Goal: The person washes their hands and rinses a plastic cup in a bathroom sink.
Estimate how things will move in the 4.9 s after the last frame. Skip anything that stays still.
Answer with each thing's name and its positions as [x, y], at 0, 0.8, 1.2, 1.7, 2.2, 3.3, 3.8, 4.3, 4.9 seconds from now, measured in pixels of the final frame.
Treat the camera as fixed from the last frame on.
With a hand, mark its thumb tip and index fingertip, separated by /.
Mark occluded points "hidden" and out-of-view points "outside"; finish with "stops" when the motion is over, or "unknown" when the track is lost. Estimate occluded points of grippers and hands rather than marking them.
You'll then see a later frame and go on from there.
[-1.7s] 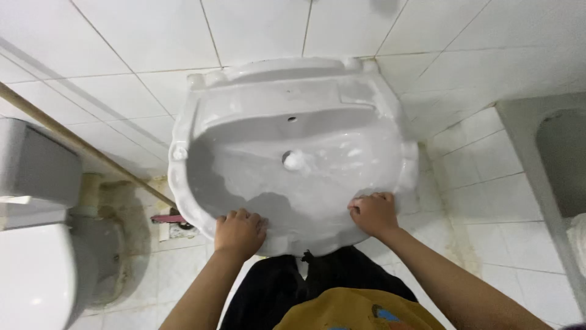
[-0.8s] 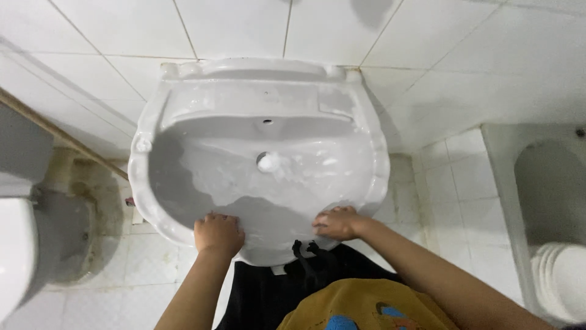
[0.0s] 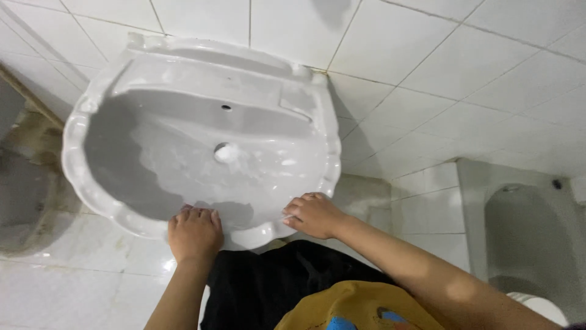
dark pink scouring pad: hidden [271, 215] [240, 215] [215, 222] [175, 214] [146, 197] [176, 202] [173, 224] [262, 212]
left hand: [214, 213]/[205, 212] [260, 222]/[259, 215] [230, 221]/[228, 213] [206, 227]/[204, 224] [171, 217]/[167, 213] [141, 206]/[145, 192] [174, 211]/[186, 199] [206, 231]/[201, 215] [263, 222]/[251, 218]
right hand: [285, 222]/[286, 213] [299, 213]/[290, 212] [304, 212]/[287, 208] [297, 214]/[276, 209] [282, 229]/[265, 221] [245, 220]/[250, 227] [247, 221]/[250, 224] [284, 209]/[283, 209] [283, 211]/[281, 211]

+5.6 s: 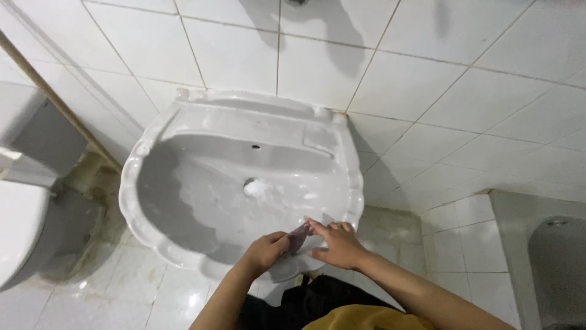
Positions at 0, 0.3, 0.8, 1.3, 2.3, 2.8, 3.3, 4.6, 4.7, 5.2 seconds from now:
dark pink scouring pad: [298, 237] [298, 242] [267, 236] outside outside outside stops
left hand: [288, 240]/[291, 242] [283, 249]/[288, 246] [257, 232]/[259, 233] outside outside [283, 66]/[292, 72] [238, 25]/[266, 51] [215, 60]/[229, 63] [218, 72]/[228, 74] [242, 70]/[251, 83]
right hand: [309, 254]/[305, 216] [302, 251]/[313, 243] [282, 234]/[287, 233] outside outside outside [277, 16]/outside [272, 38]/[293, 3] [268, 6]/outside [219, 53]/[257, 25]

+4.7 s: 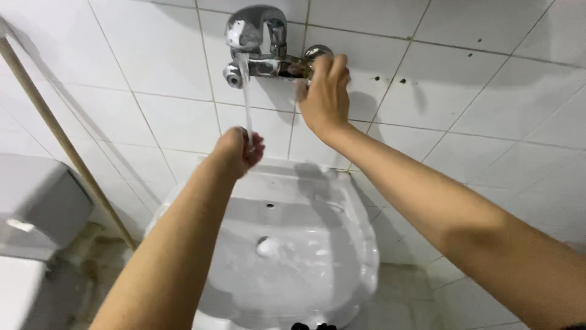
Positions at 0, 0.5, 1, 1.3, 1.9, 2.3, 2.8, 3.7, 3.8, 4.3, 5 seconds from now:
left hand: [247, 136]/[255, 137] [267, 133]/[274, 143] [251, 109]/[273, 126] [268, 100]/[290, 116] [256, 94]/[281, 105] [261, 100]/[282, 103] [284, 113]/[284, 123] [249, 52]/[264, 55] [246, 55]/[257, 64] [252, 24]/[260, 35] [236, 2]/[245, 8]
right hand: [295, 90]/[316, 62] [261, 122]/[290, 103] [259, 108]/[251, 120] [235, 97]/[238, 118] [253, 103]/[258, 106] [242, 110]/[230, 105] [240, 126]/[224, 109] [267, 75]/[251, 84] [263, 80]/[249, 94] [436, 41]/[431, 43] outside

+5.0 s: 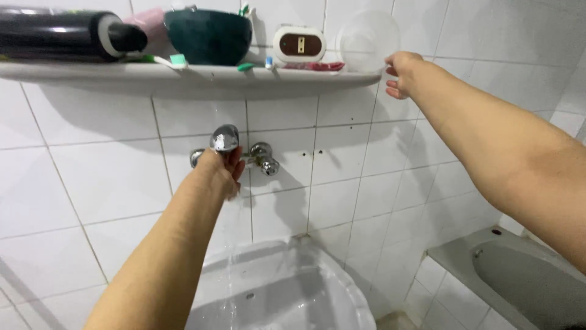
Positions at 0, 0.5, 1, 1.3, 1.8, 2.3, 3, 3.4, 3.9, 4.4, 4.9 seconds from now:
clear plastic cup: [368, 42] [409, 92] [291, 292] [267, 298] [311, 264] [340, 183] [387, 50] [391, 48] [376, 35] stops
white toothbrush with mint-green bristles: [158, 60] [158, 60] [158, 60] [158, 60] [158, 60] [158, 60] [158, 60] [158, 60] [154, 2] outside outside
green toothbrush: [245, 67] [245, 67] [245, 67] [245, 67] [245, 67] [245, 67] [245, 67] [245, 67] [253, 80] outside outside
pink and white toothbrush with blue bristles: [270, 64] [270, 64] [270, 64] [270, 64] [270, 64] [270, 64] [270, 64] [270, 64] [289, 17] outside outside
left hand: [219, 140]/[230, 142] [228, 204]/[241, 199] [233, 280]/[242, 290] [249, 295]/[246, 300] [251, 282]/[249, 287] [257, 245]/[256, 248] [221, 217]/[221, 220] [191, 136]/[192, 135] [177, 95]/[201, 83] outside outside
right hand: [385, 61]/[388, 64] [413, 99]/[411, 104] [302, 287]/[311, 294] [277, 287]/[287, 294] [329, 254]/[340, 261] [437, 60]/[432, 71] [410, 65]/[430, 77] [395, 84]/[418, 66] [251, 116]/[241, 87] outside outside

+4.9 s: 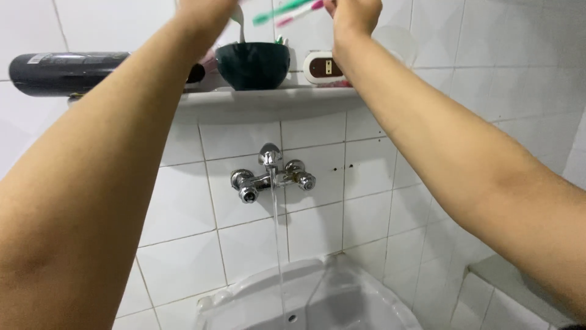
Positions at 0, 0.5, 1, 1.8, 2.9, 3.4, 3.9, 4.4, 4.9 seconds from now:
white toothbrush with mint-green bristles: [240, 24] [210, 46] stops
green toothbrush: [282, 9] [277, 11] [222, 5] [237, 43] stops
pink and white toothbrush with blue bristles: [300, 13] [259, 24] [293, 45] [298, 34] [290, 42] stops
black shampoo bottle: [78, 72] [78, 72] [78, 72] [78, 72] hidden [83, 59] [109, 53] [129, 72] [123, 69]
pink cosmetic tube: [208, 62] [208, 62] [208, 62] [208, 62] [208, 62] [208, 62] [165, 92] [170, 90] [187, 76]
right hand: outside [297, 13]/[291, 19] [335, 34]/[324, 34] [296, 42]/[319, 7] [312, 65]/[333, 37] [282, 74]/[295, 39] [168, 102]/[161, 80] [161, 97]/[171, 71] [161, 80]/[176, 64]

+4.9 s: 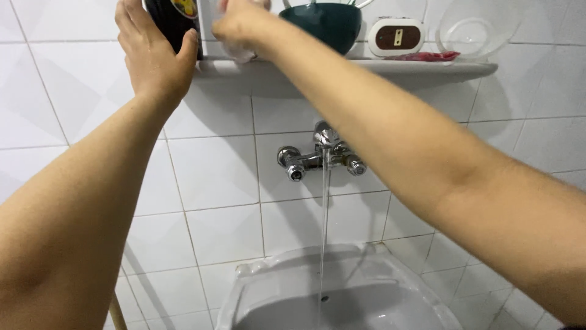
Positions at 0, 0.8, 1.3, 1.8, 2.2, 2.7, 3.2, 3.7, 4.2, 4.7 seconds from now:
clear plastic cup: [478, 26] [478, 26] [478, 26] [478, 26] [478, 26] [478, 26] [478, 26] [488, 41] [512, 155] [367, 297]
black shampoo bottle: [176, 16] [171, 20] [180, 55] [180, 55] [180, 55] [180, 55] [180, 55] [180, 55] hidden hidden
pink cosmetic tube: [240, 32] [243, 20] [241, 49] [241, 49] [241, 49] [241, 49] [241, 49] [241, 49] hidden hidden
left hand: [189, 43]/outside [199, 70]/[136, 6] [178, 122]/[143, 97] [223, 225]/[203, 210] [296, 230]/[293, 231] [323, 216]/[326, 229] [327, 198]/[326, 206] [310, 213]/[308, 219] [283, 274]/[280, 277] outside
right hand: [213, 34]/[230, 16] [230, 71]/[250, 56] [234, 84]/[252, 41] [269, 233]/[261, 230] [309, 216]/[317, 238] [403, 179]/[397, 191] [511, 24]/[522, 38] [490, 62]/[495, 69] [488, 183]/[475, 179] [383, 293]/[384, 301]

